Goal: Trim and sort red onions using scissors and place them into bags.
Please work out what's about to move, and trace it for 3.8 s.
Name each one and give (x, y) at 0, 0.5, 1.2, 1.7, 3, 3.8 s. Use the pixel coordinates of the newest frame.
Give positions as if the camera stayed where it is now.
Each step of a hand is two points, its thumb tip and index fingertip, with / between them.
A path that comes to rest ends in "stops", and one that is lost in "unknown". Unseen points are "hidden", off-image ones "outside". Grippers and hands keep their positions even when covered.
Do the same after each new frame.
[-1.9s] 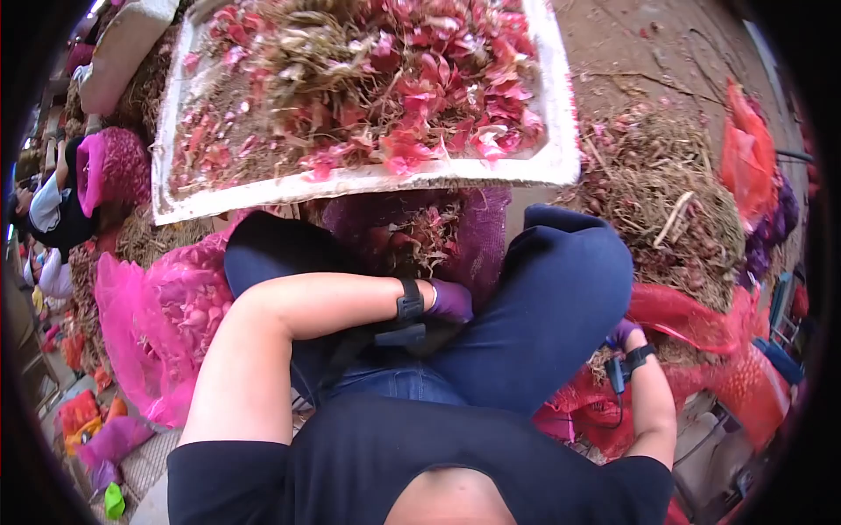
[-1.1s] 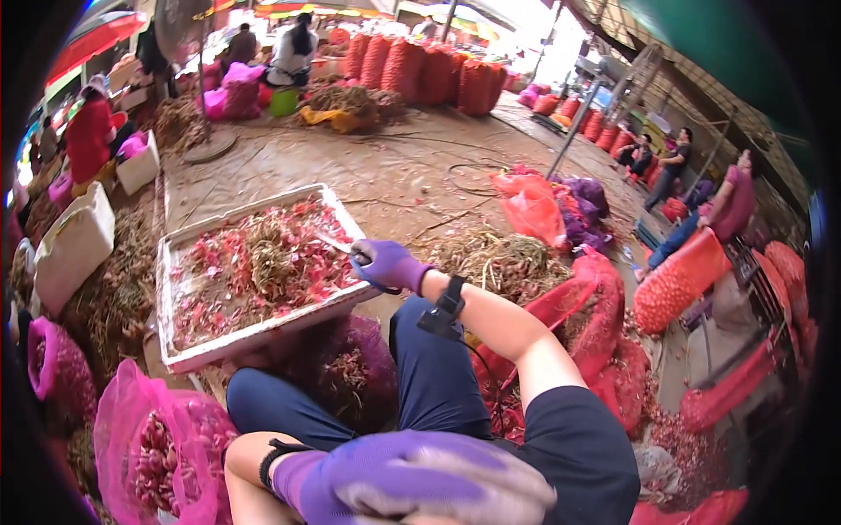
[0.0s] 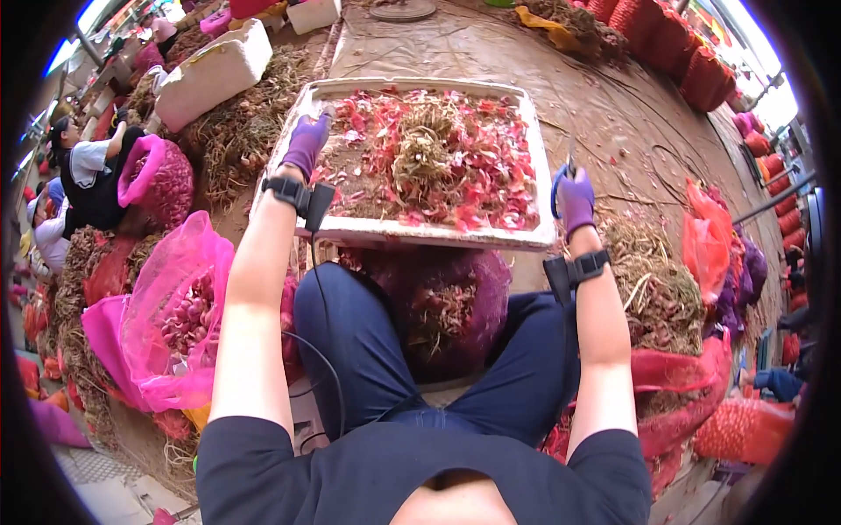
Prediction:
blue-handled scissors: (565, 177) (553, 199) (542, 192) (537, 176) (512, 288) (539, 291)
clump of dry onion stalks: (423, 144) (423, 144) (418, 178) (394, 153) (448, 326) (446, 322)
left hand: (331, 108)/(308, 107) (489, 135)/(486, 104) (436, 144)/(436, 127) (377, 107)/(392, 97) (471, 303)/(473, 301) (455, 296)/(449, 285)
right hand: (560, 168)/(568, 175) (546, 190)/(555, 194) (542, 187)/(551, 185) (539, 182)/(557, 175) (516, 287)/(518, 292) (520, 288)/(519, 292)

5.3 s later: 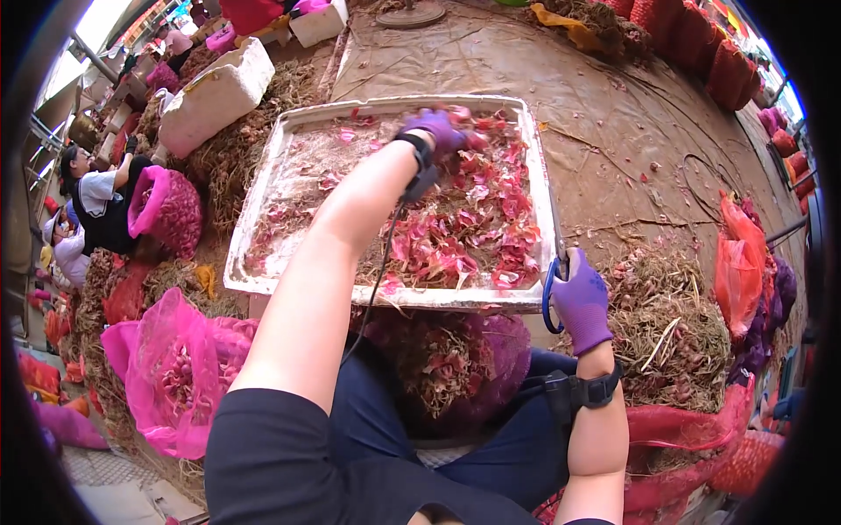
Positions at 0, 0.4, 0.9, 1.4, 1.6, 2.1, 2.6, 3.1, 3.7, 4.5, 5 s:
blue-handled scissors: (556, 273) (541, 269) (541, 263) (541, 269) (541, 268) (541, 268) (544, 267) (546, 277) (540, 262) stops
handful of pink onion skins: hidden (478, 243) (478, 243) (482, 251) (468, 244) (401, 237) (401, 245) (385, 229) (452, 370) hidden hidden
left hand: (447, 131)/(421, 110) (490, 198)/(484, 167) (512, 232)/(500, 170) (465, 271)/(487, 218) (441, 245)/(456, 222) (390, 234)/(394, 208) (394, 272)/(391, 220) (383, 226)/(385, 215) (473, 332)/(486, 323) (459, 327)/(470, 291) (458, 255)/(444, 218)

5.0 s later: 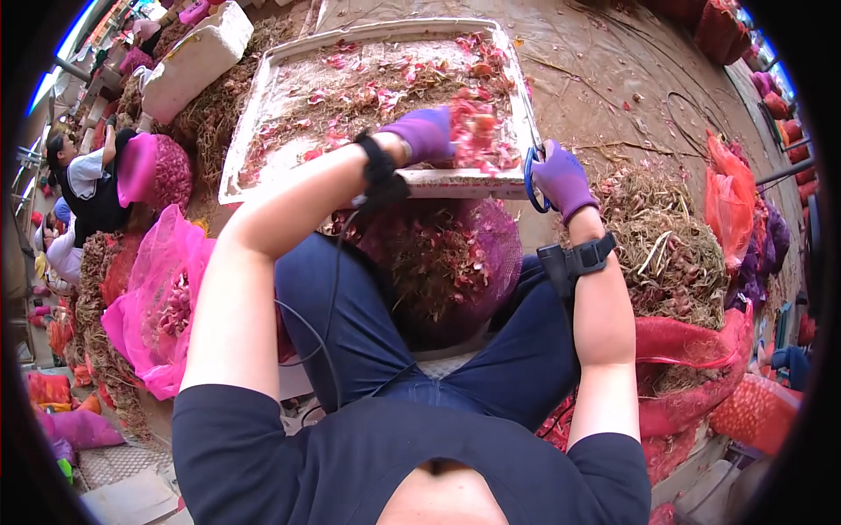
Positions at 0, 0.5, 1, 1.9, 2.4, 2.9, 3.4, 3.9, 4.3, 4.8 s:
blue-handled scissors: (534, 163) (529, 176) (529, 177) (530, 167) (563, 172) (531, 234) (540, 241) (586, 212) (572, 196) (562, 189)
handful of pink onion skins: hidden (488, 111) (488, 111) (487, 151) (453, 134) (454, 242) hidden hidden hidden hidden
left hand: (455, 148)/(441, 120) (351, 57)/(320, 51) (491, 62)/(473, 43) (476, 162)/(484, 150) (450, 142)/(459, 126) (445, 241)/(450, 216) (460, 272)/(460, 265) (468, 264)/(467, 248) (307, 114)/(289, 111) (371, 129)/(374, 107)
right hand: (531, 153)/(540, 154) (525, 167)/(534, 164) (526, 166)/(536, 166) (529, 163)/(538, 161) (550, 153)/(550, 170) (513, 216)/(518, 230) (526, 245)/(524, 249) (573, 203)/(573, 203) (559, 185)/(566, 181) (547, 182)/(555, 175)

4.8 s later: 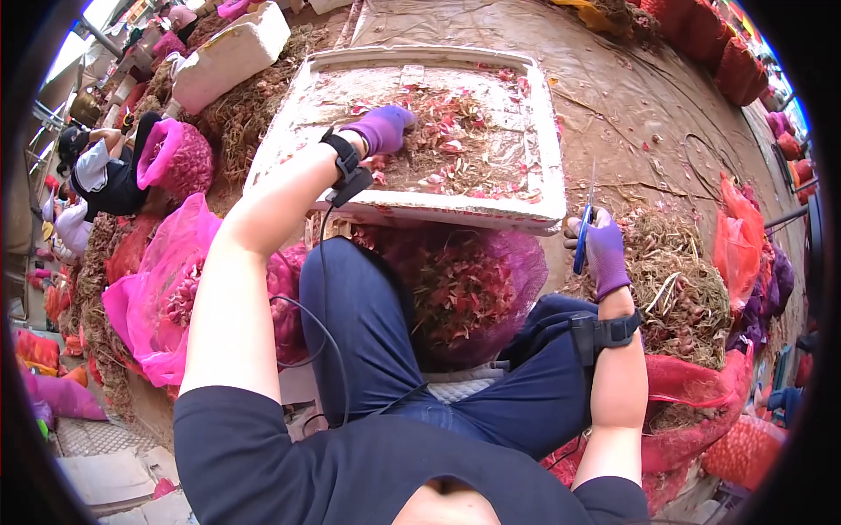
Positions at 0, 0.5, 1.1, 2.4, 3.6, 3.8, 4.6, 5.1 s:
blue-handled scissors: (585, 226) (577, 226) (570, 226) (537, 174) (508, 176) (513, 176) (523, 185) (530, 191)
left hand: (408, 147)/(412, 126) (456, 125)/(454, 102) (490, 118)/(476, 88) (482, 291)/(496, 282) (493, 284)/(497, 279) (496, 282)/(497, 278) (464, 215)/(464, 201) (411, 189)/(424, 166)
right hand: (572, 218)/(580, 212) (563, 218)/(572, 213) (558, 219)/(570, 209) (537, 173)/(543, 168) (513, 170)/(514, 160) (524, 168)/(522, 165) (435, 183)/(444, 144) (462, 160)/(468, 125)

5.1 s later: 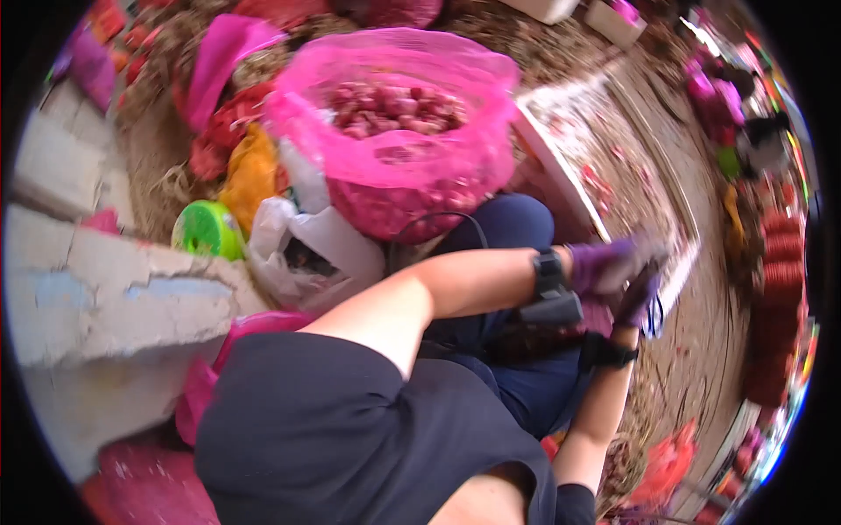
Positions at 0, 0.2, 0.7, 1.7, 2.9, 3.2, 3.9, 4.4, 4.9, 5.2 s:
white plastic bag: (309, 256) (309, 256) (309, 256) (310, 264) (318, 270) stops
left hand: (615, 233)/(633, 231) (606, 194)/(630, 218) (631, 201)/(638, 227) (291, 249)/(300, 263) (304, 274)/(307, 269) (322, 288)/(312, 284) (308, 272)/(297, 274) (313, 277)/(305, 273) (321, 281)/(318, 273) (328, 287)/(327, 278)
right hand: (644, 248)/(657, 233) (619, 247)/(629, 229) (633, 252)/(642, 241) (561, 266)/(556, 259) (540, 301)/(541, 298) (532, 297)/(530, 299) (533, 309)/(531, 310) stops

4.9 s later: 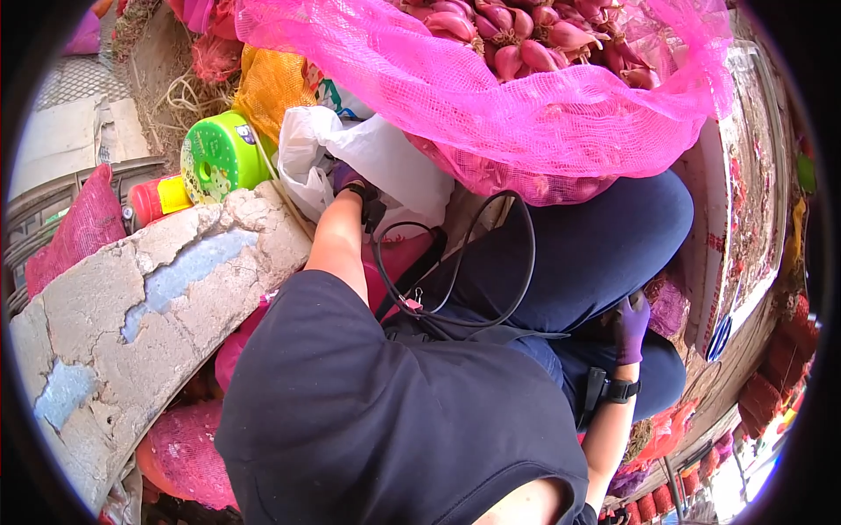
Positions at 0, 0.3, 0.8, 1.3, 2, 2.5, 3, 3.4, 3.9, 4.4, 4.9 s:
white plastic bag: (371, 164) (371, 162) (329, 166) (380, 189) (376, 174) (373, 187) hidden hidden hidden hidden hidden
left hand: (380, 172)/(376, 161) (387, 181)/(388, 169) (405, 206)/(413, 197) (367, 126)/(364, 108) (361, 188)/(351, 178) (369, 193)/(360, 189) (726, 342)/(719, 316) (772, 369)/(763, 368) (739, 274)/(733, 280) (738, 285)/(732, 289) (736, 286)/(731, 290)
right hand: (622, 291)/(617, 288) (622, 291)/(617, 289) (617, 285)/(617, 274) (625, 289)/(624, 275) (624, 289)/(624, 277) (628, 288)/(629, 276) (731, 349)/(737, 330) (759, 358)/(761, 341) (748, 328)/(752, 327) (734, 304)/(729, 308) (731, 300)/(732, 306)

